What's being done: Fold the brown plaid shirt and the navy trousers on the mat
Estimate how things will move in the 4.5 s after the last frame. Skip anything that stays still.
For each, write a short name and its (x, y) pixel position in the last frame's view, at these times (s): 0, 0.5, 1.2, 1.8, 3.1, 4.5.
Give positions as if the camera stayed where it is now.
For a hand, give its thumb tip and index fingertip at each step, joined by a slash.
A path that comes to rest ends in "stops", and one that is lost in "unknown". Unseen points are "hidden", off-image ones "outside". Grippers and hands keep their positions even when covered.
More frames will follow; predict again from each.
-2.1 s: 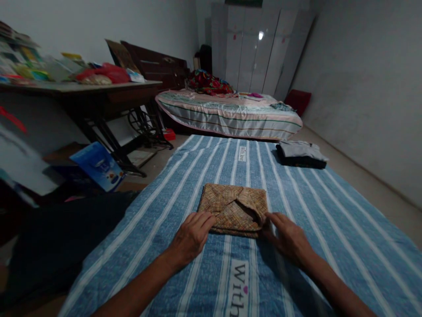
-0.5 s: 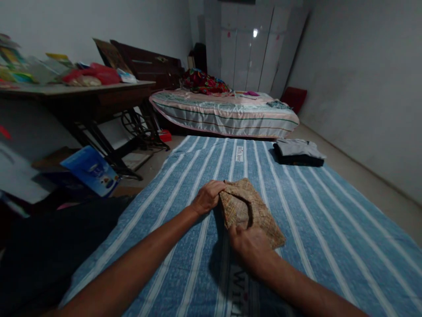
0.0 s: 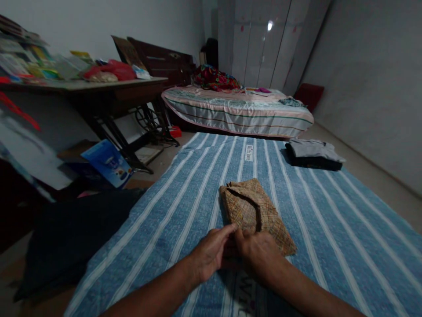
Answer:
brown plaid shirt: (256, 216) (254, 225) (256, 228) (257, 227) (242, 216) (237, 217)
left hand: (238, 226)/(241, 238) (246, 238)/(247, 242) (246, 246)/(245, 241) (247, 248)/(247, 239) (243, 210)/(245, 204) (211, 204)/(217, 200)

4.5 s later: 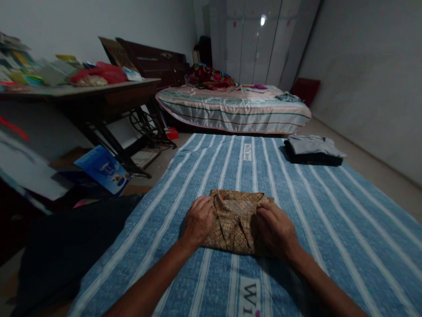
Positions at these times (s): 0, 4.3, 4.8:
left hand: (210, 209)/(216, 204) (235, 287)/(238, 301) (235, 286)/(238, 301)

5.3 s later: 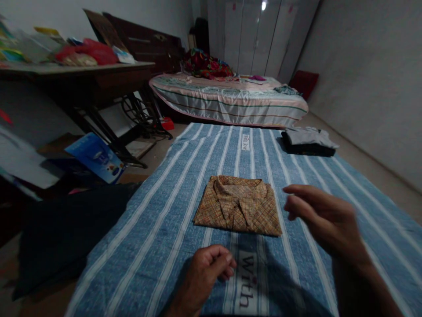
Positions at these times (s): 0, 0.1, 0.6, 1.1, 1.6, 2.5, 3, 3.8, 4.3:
brown plaid shirt: (238, 205) (238, 205) (238, 205) (238, 205) (240, 204) (240, 206) (239, 204) (241, 198) (279, 167)
left hand: (232, 256)/(235, 268) (227, 249)/(231, 260) (220, 231)/(222, 238) (202, 208)/(202, 210) (206, 197)/(204, 201) (212, 193)/(204, 197) (212, 192)/(207, 192) (216, 189)/(212, 187) (244, 161)/(239, 160)
right hand: (287, 201)/(282, 194) (271, 205)/(267, 204) (249, 213)/(254, 198) (277, 202)/(276, 198) (275, 204)/(275, 207) (273, 206)/(274, 214) (267, 208)/(272, 215) (260, 197)/(262, 200) (296, 170)/(291, 174)

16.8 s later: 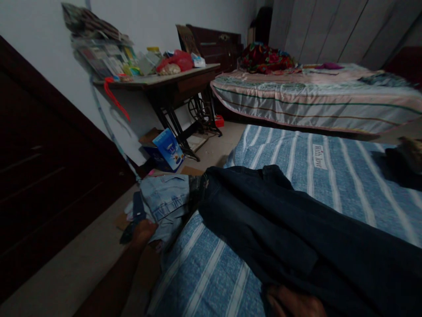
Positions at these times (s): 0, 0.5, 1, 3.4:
navy trousers: hidden hidden (364, 284) (410, 135)
light blue denim garment: (165, 204) (166, 203) (184, 221) (184, 221)
left hand: (158, 223)/(155, 230) (171, 207)/(169, 213) (216, 178)/(213, 171) outside

